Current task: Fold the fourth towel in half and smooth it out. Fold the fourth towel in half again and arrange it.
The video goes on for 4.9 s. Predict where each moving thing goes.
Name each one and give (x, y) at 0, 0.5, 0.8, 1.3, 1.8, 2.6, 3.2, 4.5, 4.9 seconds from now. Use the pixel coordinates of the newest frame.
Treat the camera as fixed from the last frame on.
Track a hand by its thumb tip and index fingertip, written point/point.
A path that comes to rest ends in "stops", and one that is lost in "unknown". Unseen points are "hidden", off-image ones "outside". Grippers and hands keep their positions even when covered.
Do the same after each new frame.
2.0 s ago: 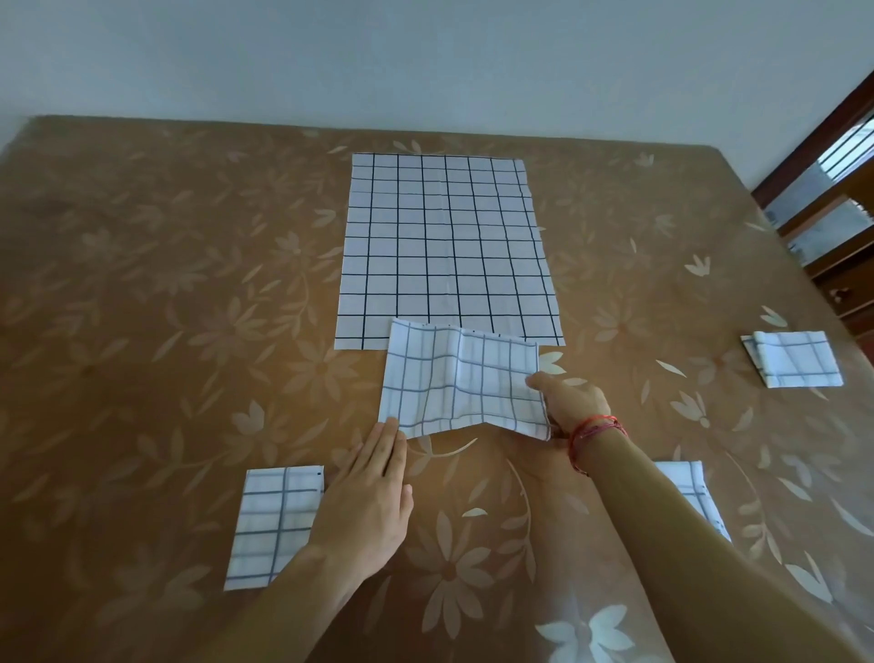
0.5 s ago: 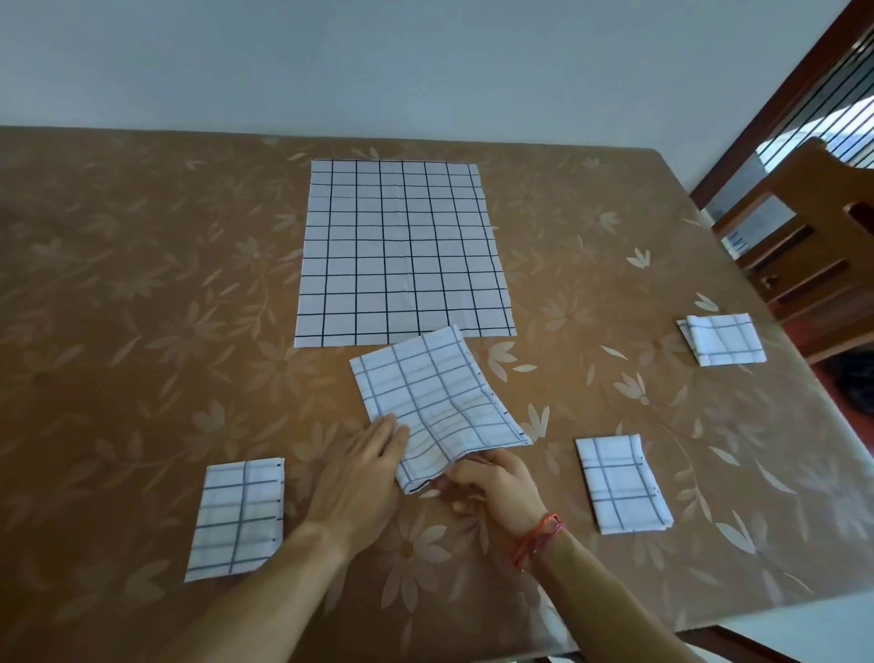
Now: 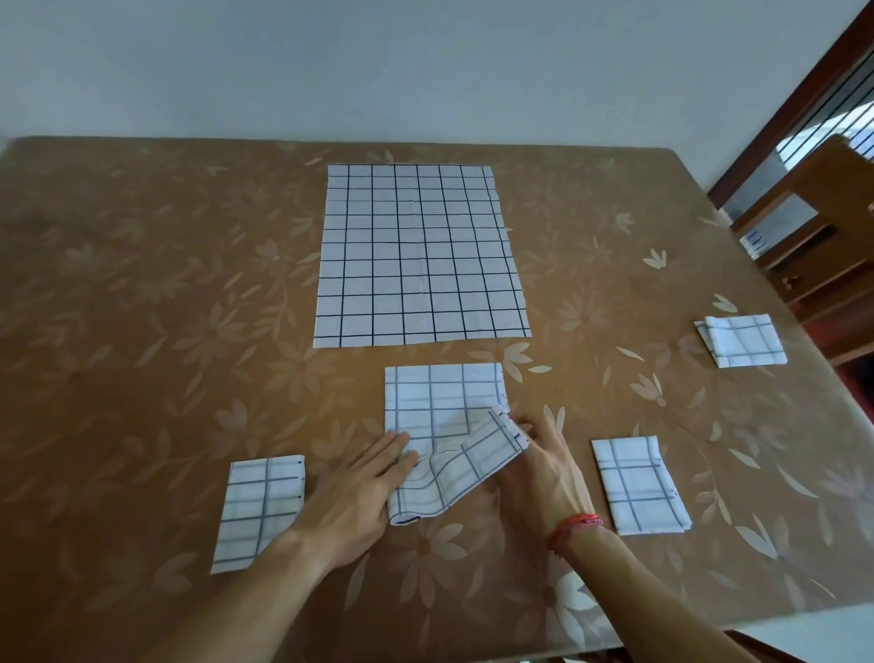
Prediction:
folded white checked towel: (448, 437) (445, 445) (445, 435) (444, 409) (446, 409) (447, 409) (440, 408) (448, 408) (461, 395)
left hand: (373, 481)/(412, 435) (364, 493)/(395, 446) (379, 464)/(391, 451) (387, 425)/(383, 401) (381, 422)/(380, 383) (386, 415)/(385, 379) (387, 413)/(390, 371) (392, 407)/(392, 365) (400, 425)/(405, 383)

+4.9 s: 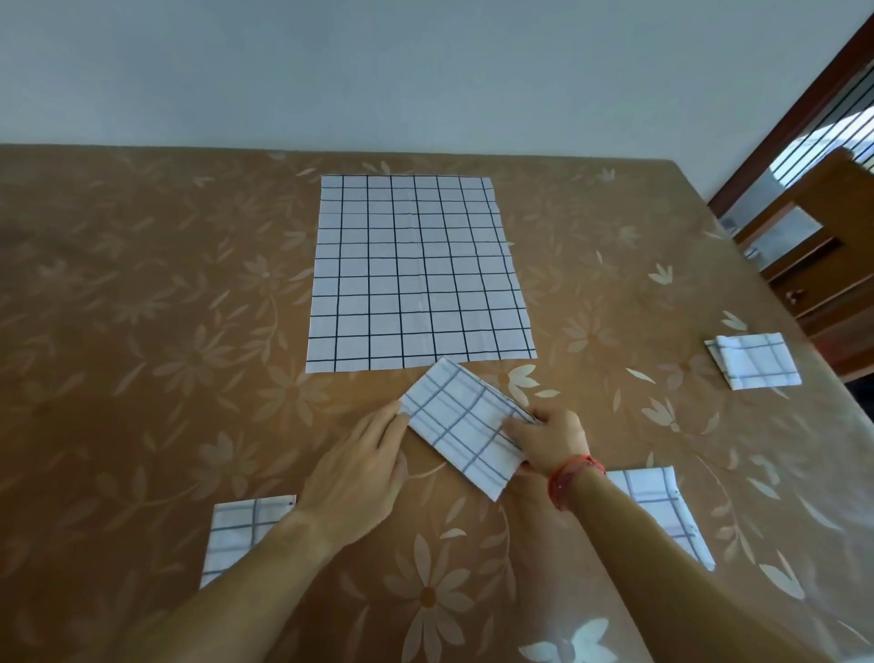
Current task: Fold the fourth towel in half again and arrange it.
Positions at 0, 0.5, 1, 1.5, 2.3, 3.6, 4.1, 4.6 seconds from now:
folded white checked towel: (466, 427) (461, 445) (449, 471) (441, 484) (441, 451) (448, 443) (438, 448) (441, 447)
left hand: (400, 460)/(405, 413) (420, 494)/(428, 452) (393, 508)/(407, 480) (387, 523)/(403, 496) (400, 465)/(398, 438) (395, 465)/(403, 423) (391, 461)/(401, 418) (403, 460)/(416, 401)
right hand: (509, 422)/(506, 425) (483, 478)/(486, 475) (467, 574)/(479, 483) (481, 531)/(477, 511) (475, 454)/(493, 467) (411, 456)/(415, 410) (468, 457)/(475, 407) (464, 455)/(474, 402)

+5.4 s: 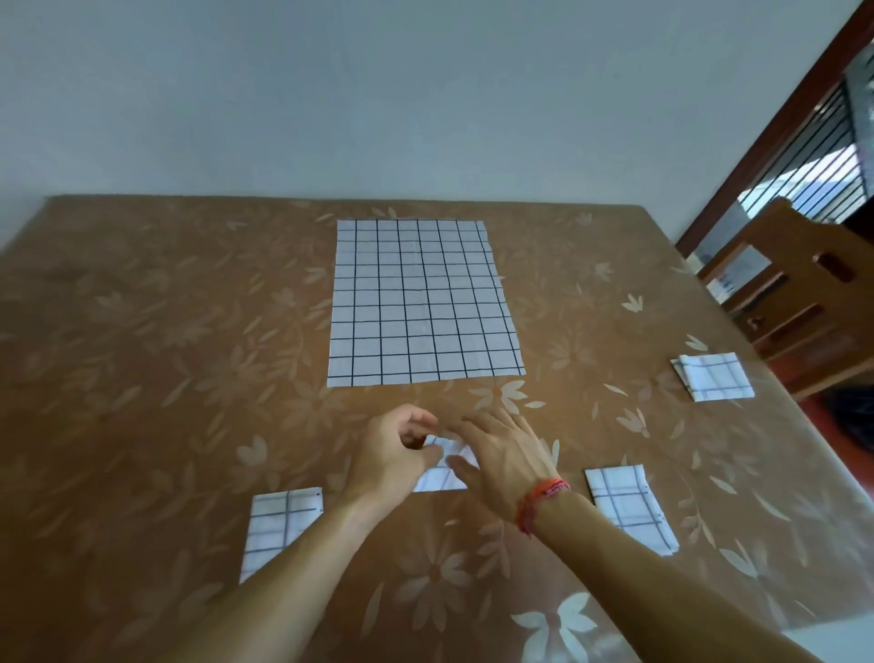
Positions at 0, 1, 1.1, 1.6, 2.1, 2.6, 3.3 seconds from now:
folded white checked towel: (441, 465) (13, 608) outside outside outside outside outside
left hand: (441, 449)/(439, 425) outside outside outside outside outside outside
right hand: (452, 459)/(448, 430) (66, 567)/(79, 564) outside outside outside outside outside

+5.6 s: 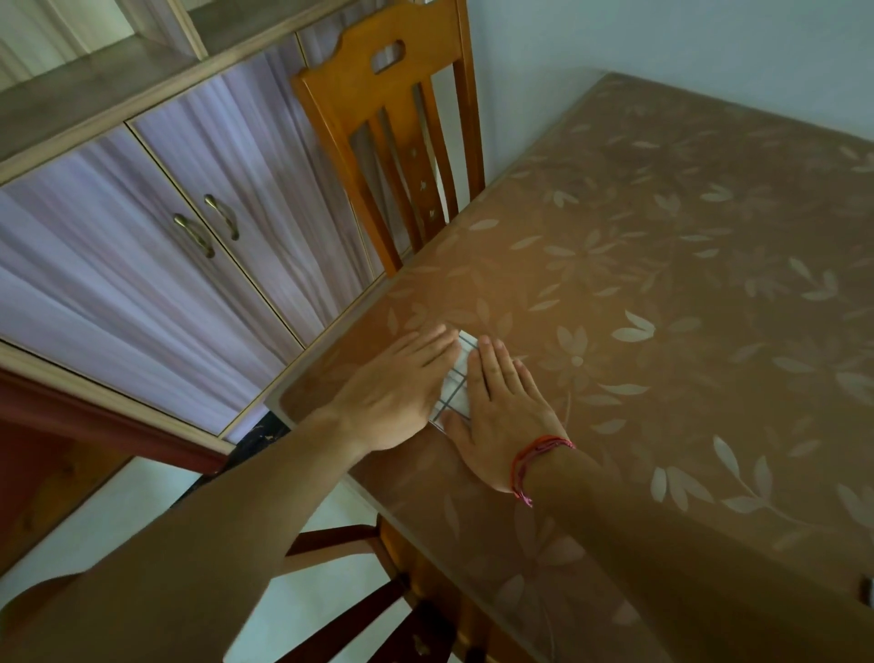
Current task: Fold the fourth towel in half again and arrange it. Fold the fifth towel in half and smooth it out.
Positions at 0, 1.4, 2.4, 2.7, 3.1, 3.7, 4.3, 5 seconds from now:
left hand: (442, 381)/(452, 337) (430, 341)/(441, 341) (436, 353)/(443, 352) (433, 351)/(444, 350) (451, 344)/(461, 341) outside/(816, 353) unknown
right hand: (449, 402)/(478, 342) (525, 372)/(506, 391) (524, 370)/(498, 375) (523, 374)/(497, 382) (570, 395)/(552, 432) outside unknown

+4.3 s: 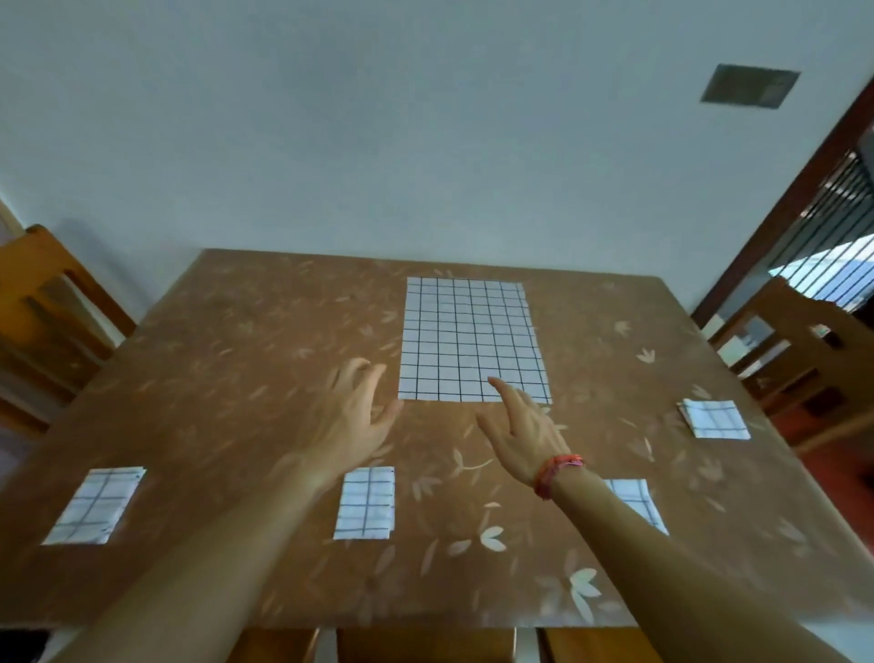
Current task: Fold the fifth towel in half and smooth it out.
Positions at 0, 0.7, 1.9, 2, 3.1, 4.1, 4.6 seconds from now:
white towel with black grid: (471, 338) (471, 338) (466, 350) (467, 352) (476, 397) (477, 406) (475, 406)
left hand: (398, 400)/(381, 369) (457, 404)/(431, 381) (444, 407)/(431, 383) (442, 413)/(426, 392) (406, 427)/(410, 427) (431, 380)/(431, 356) (471, 457)/(470, 437)
right hand: (480, 408)/(489, 373) (522, 399)/(531, 367) (499, 405)/(503, 393) (500, 405)/(509, 399) (572, 448)/(567, 450) (546, 361)/(551, 369) (536, 353)/(551, 343)

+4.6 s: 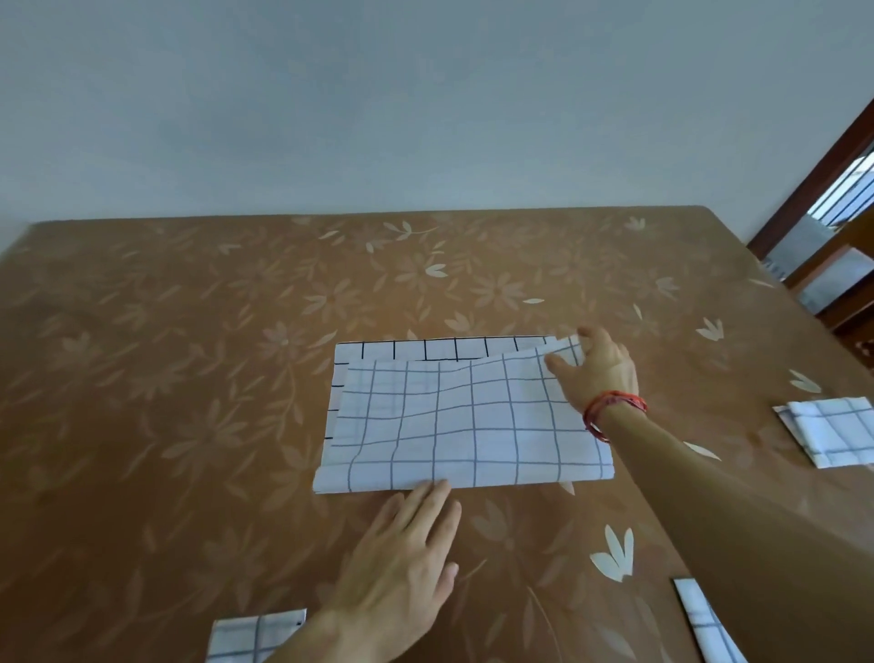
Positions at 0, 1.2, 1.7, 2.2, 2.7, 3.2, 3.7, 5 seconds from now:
white towel with black grid: (462, 416) (449, 414) (451, 416) (449, 417) (449, 416) (443, 415) (446, 411) (481, 466)
left hand: (451, 567)/(449, 515) (368, 538)/(357, 491) (356, 547)/(345, 475) (364, 531)/(345, 467) (366, 529)/(340, 466) (367, 528)/(346, 462) (368, 527)/(347, 461) (394, 555)/(442, 482)
right hand: (552, 353)/(576, 332) (406, 536)/(406, 487) (408, 539)/(424, 478) (553, 522)/(568, 466) (545, 431)/(570, 412) (541, 383)/(556, 407) (542, 385)/(558, 396) (532, 573)/(536, 560)

